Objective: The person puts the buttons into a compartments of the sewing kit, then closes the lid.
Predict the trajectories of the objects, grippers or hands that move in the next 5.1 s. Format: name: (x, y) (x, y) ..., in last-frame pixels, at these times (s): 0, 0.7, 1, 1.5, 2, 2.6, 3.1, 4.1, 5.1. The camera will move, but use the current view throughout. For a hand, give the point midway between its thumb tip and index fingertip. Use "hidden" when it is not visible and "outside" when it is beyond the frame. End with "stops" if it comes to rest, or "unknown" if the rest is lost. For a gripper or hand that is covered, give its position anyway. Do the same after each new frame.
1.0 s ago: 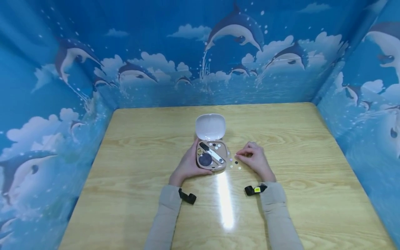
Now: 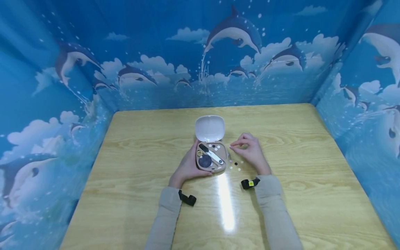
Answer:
small white button: (231, 147) (221, 147) stops
right hand: (231, 148) (220, 150) (220, 150) (220, 150) (227, 145) (232, 148) (229, 152) (228, 154) (230, 149)

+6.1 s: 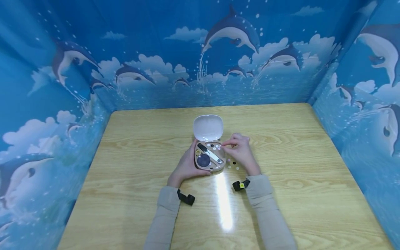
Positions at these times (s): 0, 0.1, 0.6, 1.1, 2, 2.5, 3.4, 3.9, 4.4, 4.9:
small cream button: (240, 161) (240, 161) (240, 161) (240, 161) (240, 161) (240, 161) (240, 162) (240, 161) (239, 159) (234, 154)
right hand: (221, 147) (220, 149) (218, 152) (217, 152) (231, 149) (238, 154) (240, 162) (240, 162) (240, 159) (235, 155)

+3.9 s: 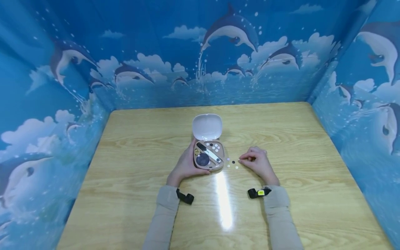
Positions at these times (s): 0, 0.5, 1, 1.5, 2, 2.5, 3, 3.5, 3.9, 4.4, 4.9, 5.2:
small cream button: (239, 160) (238, 158) (233, 153) (225, 149) (220, 152) stops
right hand: (240, 161) (239, 158) (234, 154) (226, 150) (219, 152) (219, 153) (219, 153) (225, 150) (229, 152) (229, 157) stops

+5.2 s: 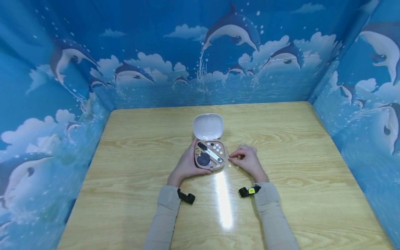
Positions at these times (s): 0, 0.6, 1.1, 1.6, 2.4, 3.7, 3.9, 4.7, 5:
small pale lilac button: (229, 158) (229, 158) (230, 156) (229, 150) (221, 149) stops
right hand: (229, 159) (229, 159) (230, 156) (230, 151) (221, 150) (222, 148) (225, 148) (233, 159) (234, 161)

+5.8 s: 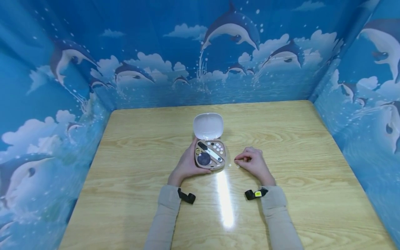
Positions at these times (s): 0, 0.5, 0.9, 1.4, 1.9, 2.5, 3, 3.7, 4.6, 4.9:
small black button: (235, 160) (234, 159) (233, 155) (233, 153) (233, 153) (232, 147) (220, 142) (211, 144) stops
right hand: (235, 161) (234, 160) (233, 157) (234, 153) (233, 154) (232, 148) (221, 143) (211, 146) (215, 143) (222, 145)

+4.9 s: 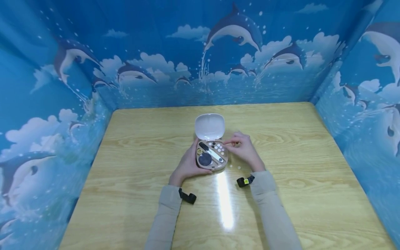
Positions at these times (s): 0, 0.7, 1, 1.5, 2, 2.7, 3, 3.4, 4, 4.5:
small white button: (231, 166) (231, 166) (231, 166) (231, 166) (231, 163) (228, 150) (221, 143) (215, 143) stops
right hand: (223, 146) (230, 165) (230, 167) (230, 166) (231, 165) (229, 151) (222, 145) (215, 144) (215, 145) (221, 143)

